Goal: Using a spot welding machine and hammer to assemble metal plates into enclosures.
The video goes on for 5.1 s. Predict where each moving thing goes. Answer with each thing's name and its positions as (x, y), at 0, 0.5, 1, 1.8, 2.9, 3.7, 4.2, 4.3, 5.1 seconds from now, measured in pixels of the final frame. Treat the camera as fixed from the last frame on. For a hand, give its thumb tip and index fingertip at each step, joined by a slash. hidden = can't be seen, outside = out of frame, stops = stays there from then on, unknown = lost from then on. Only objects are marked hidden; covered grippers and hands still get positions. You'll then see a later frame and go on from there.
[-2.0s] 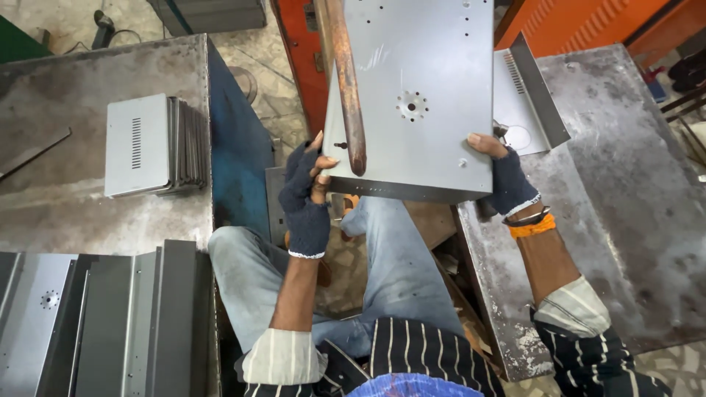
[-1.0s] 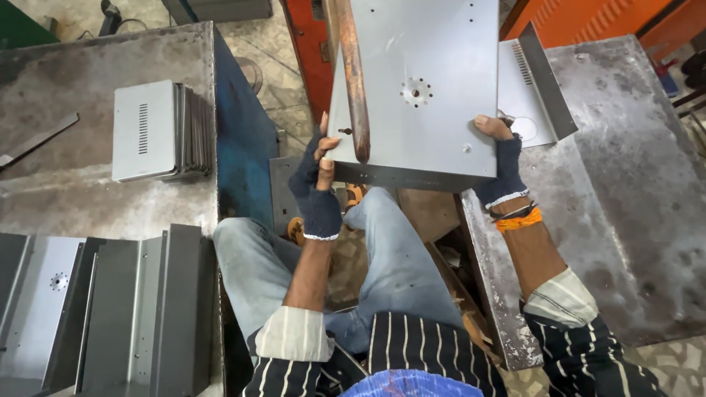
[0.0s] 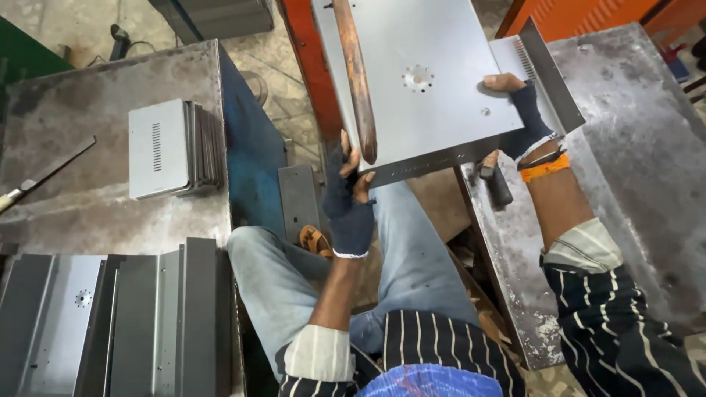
grey metal enclosure with vented ends: (417, 79) (395, 80) (376, 81) (334, 91) (366, 165) (364, 168) (370, 177) (372, 181) (381, 176)
ball-peen hammer with wooden handle: (491, 149) (491, 149) (491, 149) (491, 149) (491, 149) (477, 234) (427, 255) (410, 248) (436, 247)
left hand: (362, 180)/(349, 147) (336, 175)/(317, 150) (307, 186)/(305, 168) (257, 183)/(264, 174) (331, 194)/(302, 174) (281, 184)/(297, 183) (307, 178)/(314, 198) (308, 180)/(317, 201) (308, 196)/(330, 211)
right hand: (492, 81)/(465, 86) (470, 94)/(454, 94) (445, 110)/(436, 107) (401, 127)/(392, 124) (447, 160)/(465, 145) (465, 211)/(467, 204) (413, 232)/(407, 207) (400, 228)/(396, 211) (412, 229)/(411, 205)

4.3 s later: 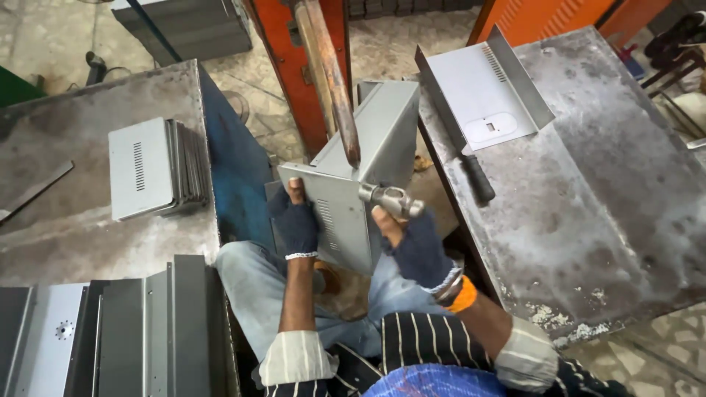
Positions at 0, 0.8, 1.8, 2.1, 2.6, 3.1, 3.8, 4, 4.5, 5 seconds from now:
grey metal enclosure with vented ends: (355, 174) (364, 170) (344, 121) (350, 130) (348, 133) (350, 130) (330, 141) (344, 147) (373, 152) (414, 105)
ball-peen hammer with wooden handle: (392, 215) (417, 201) (488, 208) (487, 211) (433, 217) (429, 223) (472, 124) (472, 133) (488, 133) (488, 133)
left hand: (293, 178)/(303, 198) (294, 194)/(317, 208) (273, 183)/(303, 151) (280, 185)/(311, 159) (285, 189)/(319, 160) (287, 190)/(318, 162) (261, 163)/(287, 150) (265, 149)/(294, 162) (292, 134)/(301, 128) (340, 164)/(320, 117)
right hand: (385, 212)/(380, 197) (395, 207)/(392, 185) (419, 192)/(431, 174) (421, 196)/(434, 170) (421, 209)/(426, 197) (415, 222)/(427, 205) (465, 115)/(471, 115) (454, 103)/(460, 90) (354, 106)/(380, 124) (360, 92)/(392, 110)

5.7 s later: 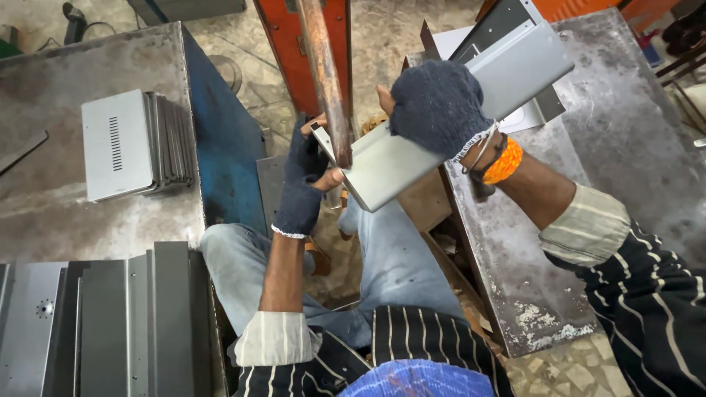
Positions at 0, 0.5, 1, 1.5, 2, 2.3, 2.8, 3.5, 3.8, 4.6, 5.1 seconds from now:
grey metal enclosure with vented ends: (443, 112) (444, 110) (437, 103) (432, 87) (420, 99) (438, 107) (357, 231) (301, 217) (236, 159) (230, 148) (229, 142)
left hand: (347, 174)/(326, 122) (348, 175)/(325, 131) (346, 173)/(323, 128) (337, 150)/(311, 109) (275, 151)/(314, 127) (281, 145)/(304, 127) (266, 237)/(271, 238) (329, 177)/(311, 196) (313, 130)/(284, 142) (294, 125)/(273, 135) (298, 120)/(277, 135)
right hand: (378, 94)/(408, 112) (378, 105)/(405, 112) (381, 109)/(402, 109) (366, 73)/(391, 86) (360, 86)/(389, 100) (369, 102)/(398, 115) (473, 162)/(458, 170) (462, 186)/(455, 165) (370, 202)/(373, 126) (355, 182)/(360, 122) (356, 179)/(364, 115)

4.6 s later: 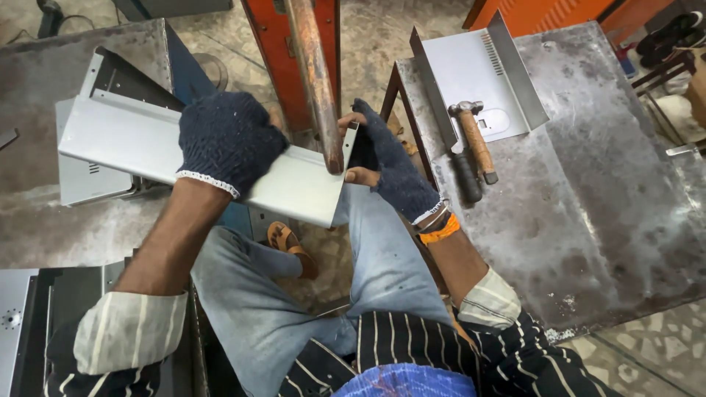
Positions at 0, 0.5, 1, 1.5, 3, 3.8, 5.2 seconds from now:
grey metal enclosure with vented ends: (210, 146) (209, 139) (211, 144) (211, 142) (223, 127) (231, 148) (300, 266)
left hand: (277, 124)/(255, 134) (281, 118)/(259, 134) (282, 116)/(263, 133) (284, 111)/(267, 130) (291, 101)/(276, 101) (297, 120)/(279, 127) (327, 195)/(315, 217)
right hand: (338, 181)/(343, 122) (339, 179)/(347, 116) (342, 179)/(348, 123) (340, 181)/(348, 123) (360, 127)/(354, 97) (364, 156)/(363, 121) (479, 138)/(491, 141)

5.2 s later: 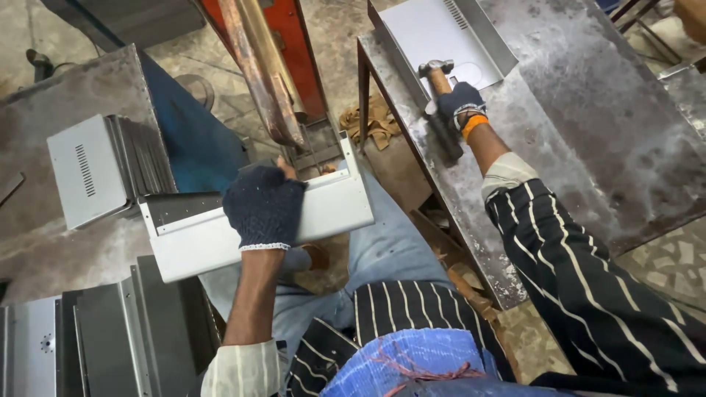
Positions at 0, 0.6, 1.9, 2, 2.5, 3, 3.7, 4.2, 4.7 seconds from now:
grey metal enclosure with vented ends: (259, 215) (257, 219) (281, 205) (293, 205) (489, 226) (589, 85) (530, 108) stops
ball-peen hammer with wooden handle: (445, 90) (457, 210) (436, 93) (437, 94) (435, 111) stops
bent grey sheet-metal enclosure body: (135, 331) (135, 331) (135, 331) (135, 331) (135, 331) (135, 331) (135, 331) (123, 365) outside
left hand: (285, 159)/(281, 184) (282, 163)/(278, 190) (287, 160)/(285, 189) (305, 160)/(302, 189) (542, 175)/(524, 206) (471, 175)/(475, 146) (340, 192)/(341, 175) (178, 311)/(147, 322) (175, 319)/(147, 314)
right hand: (443, 93)/(455, 94) (453, 177)/(440, 177) (429, 108)/(434, 88) (428, 102)/(428, 88) (674, 122)/(620, 175) (531, 90)/(548, 99) (391, 162)/(396, 160) (252, 272)/(248, 259) (164, 323)/(92, 335)

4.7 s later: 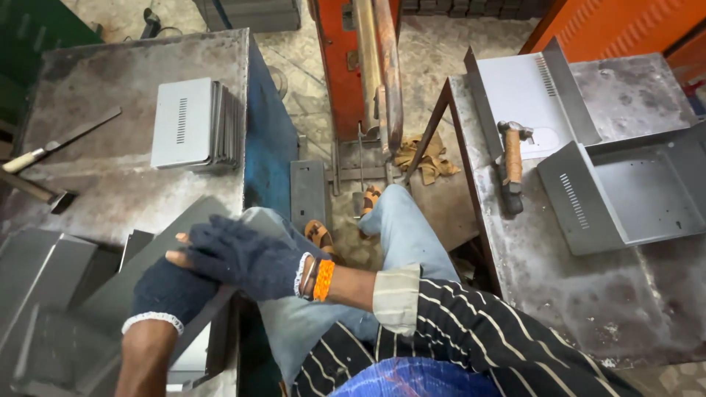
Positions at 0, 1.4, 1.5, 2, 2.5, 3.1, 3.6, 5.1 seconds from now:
bent grey sheet-metal enclosure body: (132, 303) (480, 125) (441, 115) (406, 104) (409, 104) (414, 104) (408, 98) (418, 106)
small grey vented end plate: (182, 122) (182, 122) (182, 122) (182, 122) (178, 118) (161, 109) (189, 137) (327, 182)
left hand: (216, 273)/(193, 260) (428, 198)/(421, 183) (408, 194)/(400, 182) (283, 160)/(307, 167) (191, 134)/(130, 137) (152, 128)/(124, 136) (206, 160)/(225, 151) (308, 177)/(335, 196)
right hand: (217, 272)/(168, 258) (456, 190)/(453, 176) (433, 186)/(429, 171) (392, 192)/(390, 182) (398, 208)/(397, 195) (396, 213)/(400, 195) (387, 217)/(392, 191) (397, 219)/(396, 193)

